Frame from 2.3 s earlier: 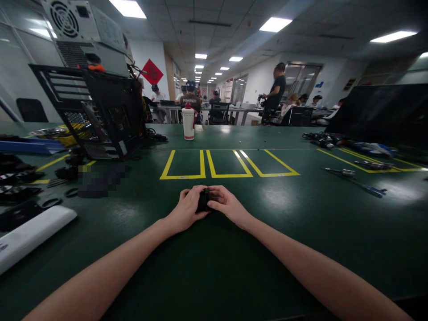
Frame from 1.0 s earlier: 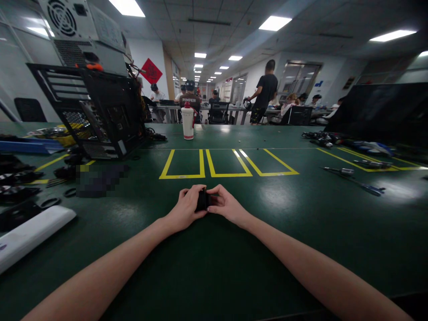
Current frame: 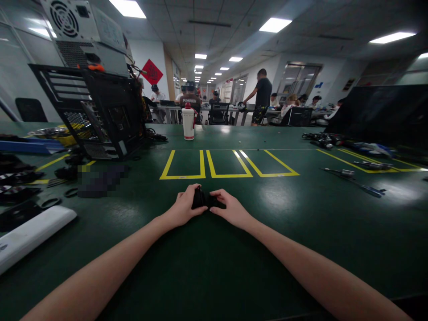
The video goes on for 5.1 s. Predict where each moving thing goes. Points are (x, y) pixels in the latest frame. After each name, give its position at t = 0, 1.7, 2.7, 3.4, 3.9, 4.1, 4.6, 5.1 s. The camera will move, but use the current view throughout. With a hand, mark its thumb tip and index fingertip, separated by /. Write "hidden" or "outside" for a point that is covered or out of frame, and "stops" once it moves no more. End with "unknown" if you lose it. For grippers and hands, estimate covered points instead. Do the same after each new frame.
small black plastic device: (199, 199) hidden (137, 221) (209, 185) stops
right hand: (212, 209)/(211, 194) (254, 214)/(249, 204) (240, 202)/(235, 197) (214, 185)/(212, 180) (216, 189)/(213, 181) stops

